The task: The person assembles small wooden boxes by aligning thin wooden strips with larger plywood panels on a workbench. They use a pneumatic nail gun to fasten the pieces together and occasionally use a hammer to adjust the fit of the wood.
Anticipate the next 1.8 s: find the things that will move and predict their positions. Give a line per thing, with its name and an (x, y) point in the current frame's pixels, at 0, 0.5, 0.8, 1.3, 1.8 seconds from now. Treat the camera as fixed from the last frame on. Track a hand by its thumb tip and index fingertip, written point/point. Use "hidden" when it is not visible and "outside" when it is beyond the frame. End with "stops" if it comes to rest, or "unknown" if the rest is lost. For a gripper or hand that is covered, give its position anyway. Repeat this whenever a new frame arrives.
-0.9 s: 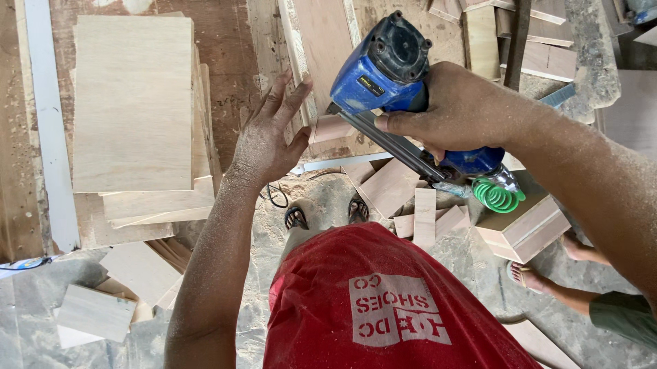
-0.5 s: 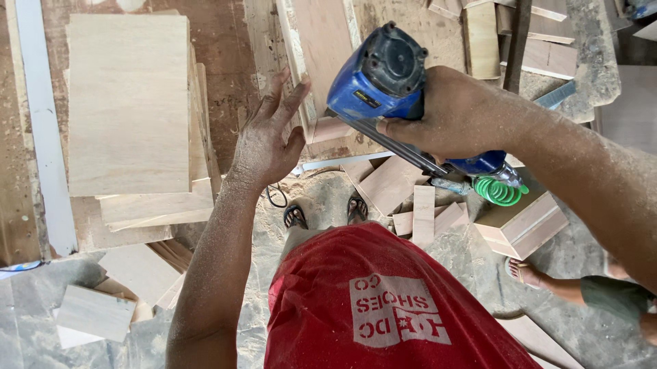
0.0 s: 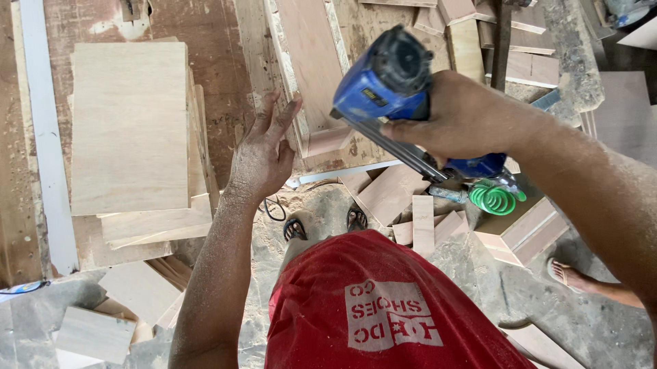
blue pneumatic nail gun: (395, 100) (398, 107) (398, 109) (452, 95) (427, 79)
left hand: (280, 154)/(296, 104) (283, 152)/(302, 106) (282, 149)/(302, 104) (296, 152)/(299, 107) (364, 114)/(345, 69)
right hand: (388, 138)/(411, 147) (399, 144)/(423, 161) (397, 144)/(415, 159) (434, 122)/(451, 136) (420, 113)/(427, 95)

